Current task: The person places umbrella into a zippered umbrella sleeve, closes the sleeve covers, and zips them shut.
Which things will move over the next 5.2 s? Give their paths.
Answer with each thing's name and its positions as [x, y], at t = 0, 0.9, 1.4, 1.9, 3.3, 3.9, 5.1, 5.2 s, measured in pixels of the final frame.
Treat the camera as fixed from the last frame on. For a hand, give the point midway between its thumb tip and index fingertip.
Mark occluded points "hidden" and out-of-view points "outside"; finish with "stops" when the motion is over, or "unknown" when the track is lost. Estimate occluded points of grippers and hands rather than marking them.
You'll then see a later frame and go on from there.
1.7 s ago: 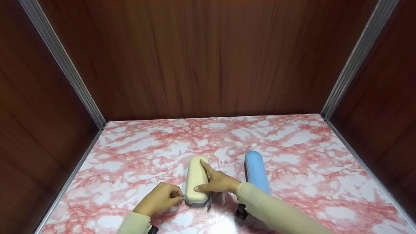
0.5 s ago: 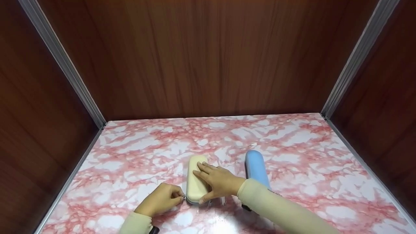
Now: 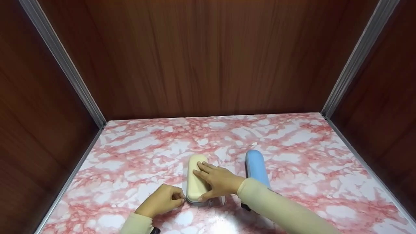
left hand: [188, 199] [190, 205] [190, 206] [192, 188] [196, 175] stops
right hand: [200, 182] [200, 182] [200, 183] [200, 183] [201, 185] [195, 202] [192, 199] [191, 199]

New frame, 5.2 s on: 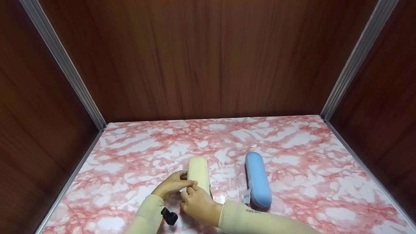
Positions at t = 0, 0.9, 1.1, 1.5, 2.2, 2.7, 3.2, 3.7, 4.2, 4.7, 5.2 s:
right hand: [191, 201] [193, 204] [193, 204] [195, 204] [197, 202] [200, 204] [201, 204] [209, 203] stops

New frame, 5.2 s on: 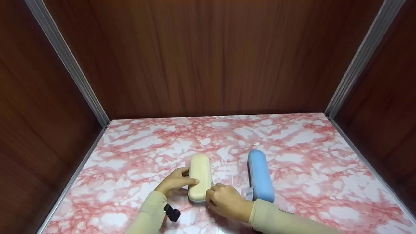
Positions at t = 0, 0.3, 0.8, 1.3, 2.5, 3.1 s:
right hand: [213, 199] [215, 198] [217, 195] [220, 189] [227, 184] [244, 177]

